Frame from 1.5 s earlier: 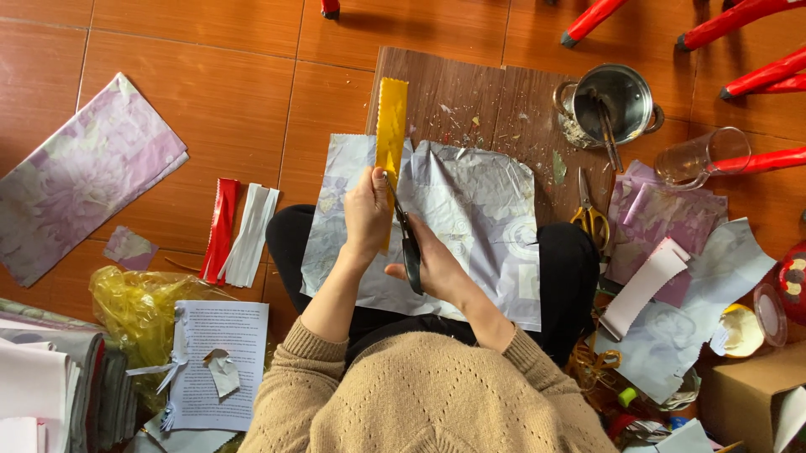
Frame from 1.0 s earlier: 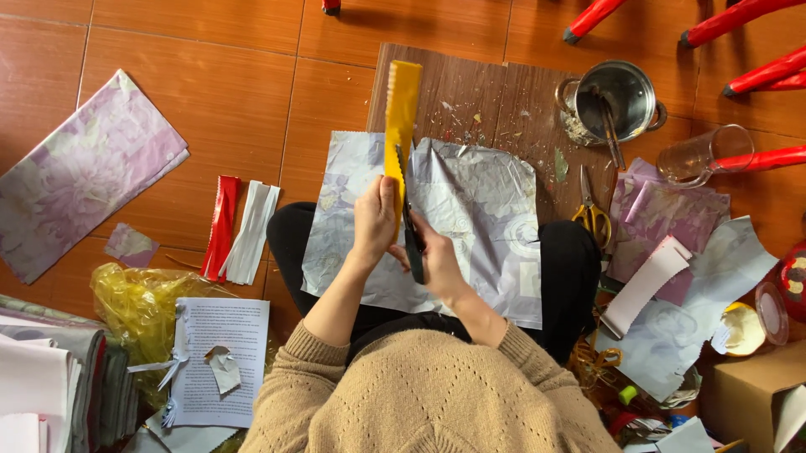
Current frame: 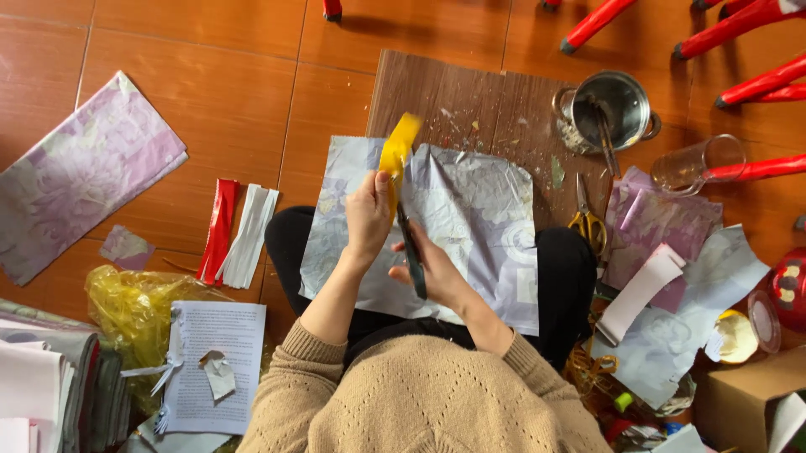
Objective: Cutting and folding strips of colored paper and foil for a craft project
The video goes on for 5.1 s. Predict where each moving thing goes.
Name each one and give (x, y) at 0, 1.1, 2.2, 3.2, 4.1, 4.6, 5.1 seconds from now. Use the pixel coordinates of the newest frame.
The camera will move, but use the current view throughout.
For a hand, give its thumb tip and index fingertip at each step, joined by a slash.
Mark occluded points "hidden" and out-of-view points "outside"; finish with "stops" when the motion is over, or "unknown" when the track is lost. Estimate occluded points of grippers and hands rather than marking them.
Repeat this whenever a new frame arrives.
yellow foil strip: (394, 157) (387, 168) (386, 167) (356, 161) (189, 218) (184, 212) (184, 212)
black-handled scissors: (408, 237) (407, 239) (405, 242) (404, 268) (452, 240) (572, 211) (588, 204)
left hand: (381, 174)/(384, 195) (379, 174)/(384, 195) (370, 174)/(376, 196) (355, 173)/(353, 168) (179, 225)/(166, 223) (303, 208)/(303, 208) (293, 203)/(289, 200)
right hand: (383, 272)/(398, 215) (382, 270)/(400, 219) (380, 271)/(401, 222) (396, 303)/(403, 249) (436, 264)/(446, 223) (563, 243)/(577, 217) (600, 231)/(597, 204)

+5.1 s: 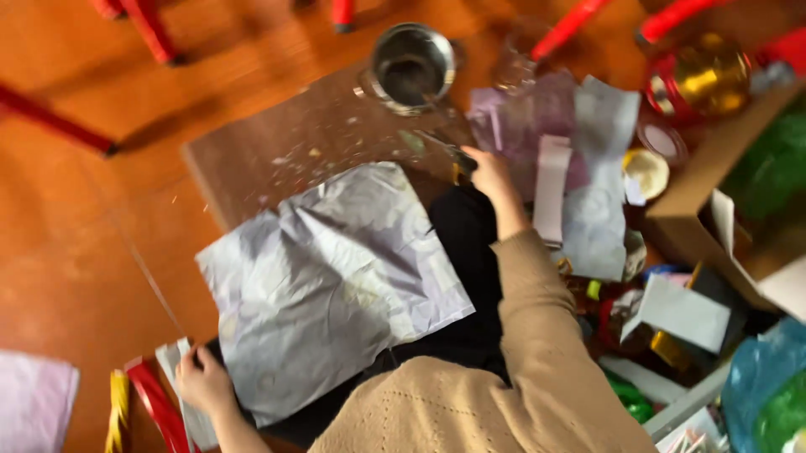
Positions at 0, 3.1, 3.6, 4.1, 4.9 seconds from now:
yellow foil strip: (117, 413) (135, 433) outside (97, 395) (237, 368)
left hand: (202, 346)/(197, 346) (125, 403)/(125, 401) outside (56, 426)/(32, 425) (202, 399)/(189, 389)

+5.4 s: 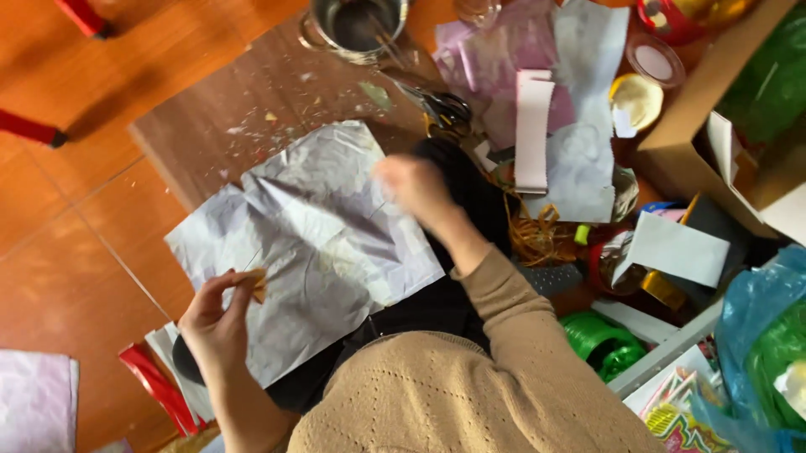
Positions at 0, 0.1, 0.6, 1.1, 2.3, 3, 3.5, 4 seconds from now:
yellow foil strip: (256, 283) (248, 276) (254, 284) (251, 295) (209, 343) outside (66, 444) (57, 385)
yellow-handled scissors: (433, 126) (433, 126) (430, 118) (417, 192) (279, 316) (33, 441) outside (75, 303)
left hand: (251, 277)/(249, 277) (246, 275)/(246, 277) (246, 261)/(237, 264) (250, 269)/(248, 267) (214, 320)/(204, 315) outside (36, 437)/(45, 420) (102, 412)/(78, 408)
right hand: (378, 177)/(373, 172) (439, 144)/(433, 141) (464, 116)/(461, 108) (428, 233)/(418, 190) (289, 332)/(281, 295) (72, 441)/(42, 422) (9, 437)/outside (103, 317)/(81, 285)

